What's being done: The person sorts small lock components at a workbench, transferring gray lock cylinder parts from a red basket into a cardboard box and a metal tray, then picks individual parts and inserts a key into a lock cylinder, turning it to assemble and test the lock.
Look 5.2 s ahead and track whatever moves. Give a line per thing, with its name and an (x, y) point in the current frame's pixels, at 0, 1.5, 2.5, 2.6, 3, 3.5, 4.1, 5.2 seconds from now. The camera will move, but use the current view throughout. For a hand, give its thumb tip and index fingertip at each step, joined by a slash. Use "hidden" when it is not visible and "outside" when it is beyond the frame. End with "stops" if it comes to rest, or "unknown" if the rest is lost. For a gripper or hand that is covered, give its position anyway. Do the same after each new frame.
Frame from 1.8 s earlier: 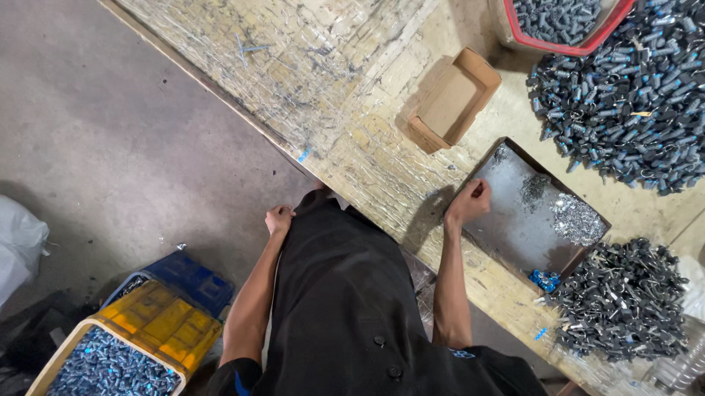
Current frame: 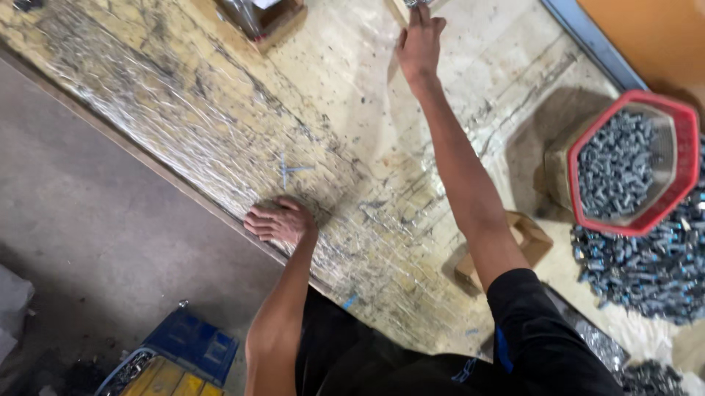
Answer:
bunch of tiny dark springs: hidden hidden (412, 164) (412, 167) (426, 174) (432, 201) (527, 325) (546, 303)
left hand: (264, 183)/(229, 196) (264, 182)/(228, 195) (313, 201)/(316, 189) (338, 193)/(351, 188) (374, 166)/(393, 170) (325, 222)/(338, 222) (273, 293)/(283, 293) (280, 318)/(293, 315)

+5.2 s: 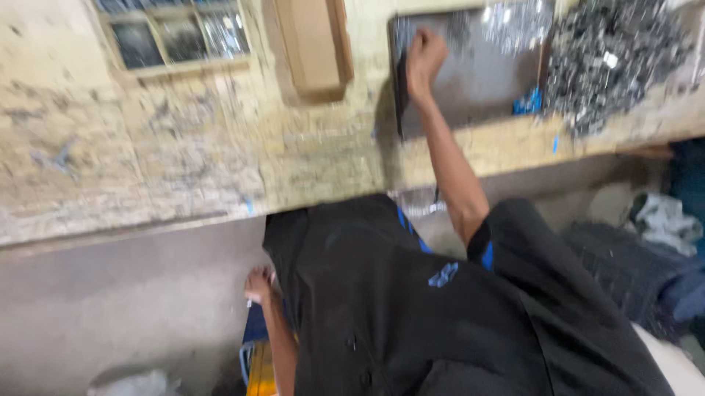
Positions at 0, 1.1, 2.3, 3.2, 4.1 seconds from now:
left hand: (242, 262)/(253, 252) (131, 228)/(171, 225) (135, 226)/(174, 220) (138, 226)/(173, 224) (141, 225)/(176, 221)
right hand: (415, 17)/(417, 21) (106, 54)/(76, 60) (139, 68)/(143, 70) (151, 90)/(150, 81) (185, 96)/(164, 82)

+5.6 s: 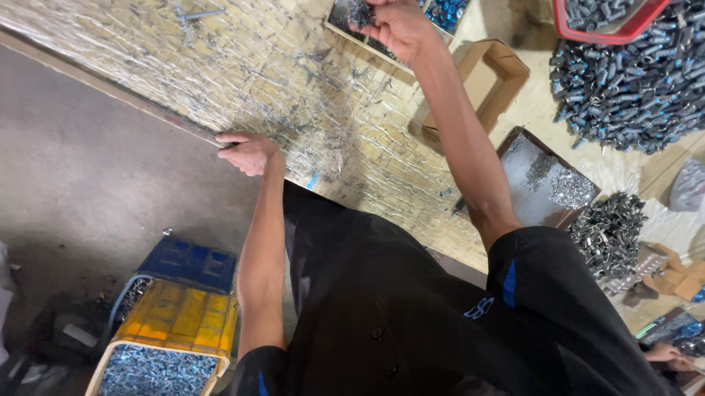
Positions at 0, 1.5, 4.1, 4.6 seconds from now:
bunch of tiny dark springs: (360, 13) (517, 151) hidden hidden
left hand: (199, 125)/(222, 142) (192, 118)/(210, 135) (198, 125)/(220, 141) (195, 125)/(216, 139)
right hand: (357, 3)/outside (532, 148)/(531, 139) unknown

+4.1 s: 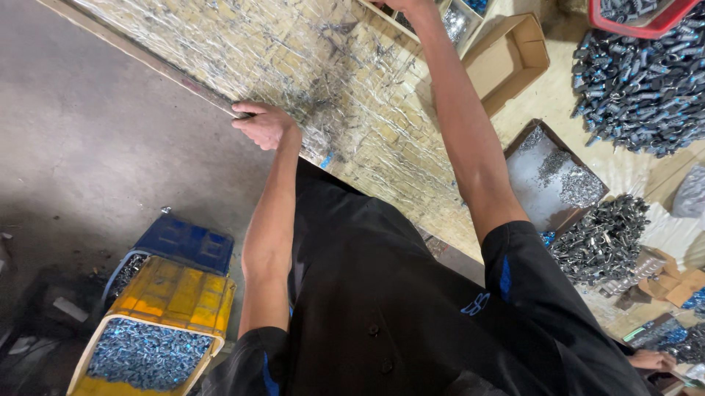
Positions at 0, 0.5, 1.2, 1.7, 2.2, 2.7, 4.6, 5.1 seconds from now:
small brown cardboard box: (504, 64) (504, 64) (504, 64) (504, 64) (504, 64) (504, 64) (555, 60) (592, 48)
bunch of tiny dark springs: hidden hidden (402, 127) (518, 169) hidden hidden hidden hidden
left hand: (215, 92)/(235, 113) (212, 92)/(231, 110) (208, 87)/(222, 109) (215, 77)/(230, 95) (274, 105)/(272, 126) (373, 16)/(372, 35) unknown

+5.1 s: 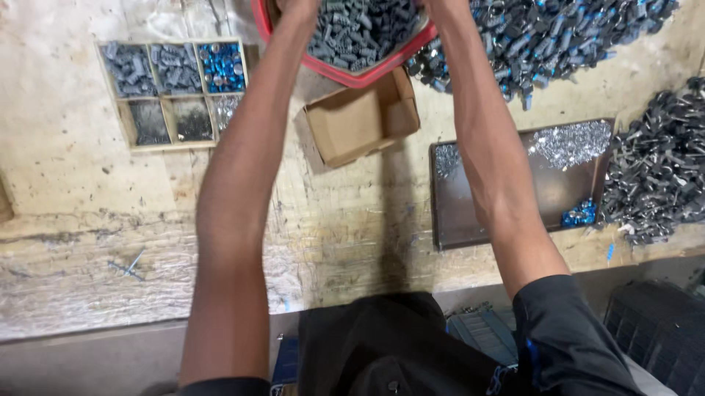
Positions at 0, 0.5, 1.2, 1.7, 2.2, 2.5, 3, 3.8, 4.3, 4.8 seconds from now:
double handful of gray lock cylinders: hidden outside (368, 78) (359, 116) (363, 127) stops
double handful of gray lock cylinders: hidden hidden hidden hidden hidden hidden hidden outside (338, 10) (349, 65)

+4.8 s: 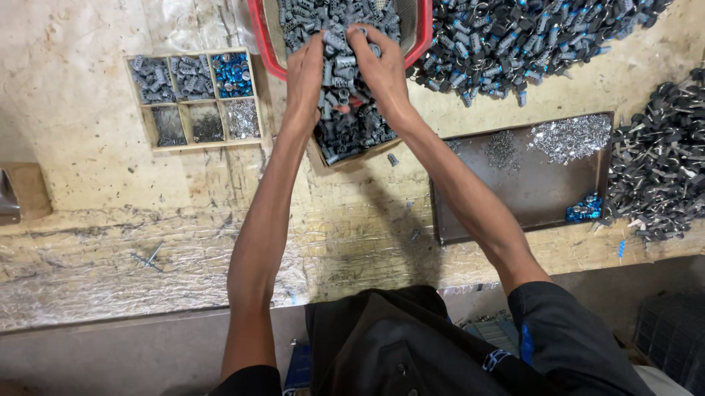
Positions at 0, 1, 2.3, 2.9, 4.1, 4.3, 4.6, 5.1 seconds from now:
double handful of gray lock cylinders: (340, 64) (359, 124) stops
gray lock cylinder: (392, 160) (392, 160) (397, 103) hidden hidden hidden hidden hidden
gray lock cylinder: hidden (353, 231) (339, 200) hidden hidden hidden hidden hidden
gray lock cylinder: hidden hidden (279, 94) (287, 96) hidden hidden (305, 115) (328, 148)
left hand: (321, 21)/(344, 33) (330, 109)/(329, 111) (348, 192)/(344, 198) (290, 89)/(281, 77) (285, 47)/(290, 41) (283, 45)/(293, 41) (319, 101)/(307, 81) (338, 139)/(327, 123)
right hand: (345, 16)/(337, 19) (392, 103)/(386, 82) (392, 94)/(387, 89) (350, 142)/(335, 118) unknown

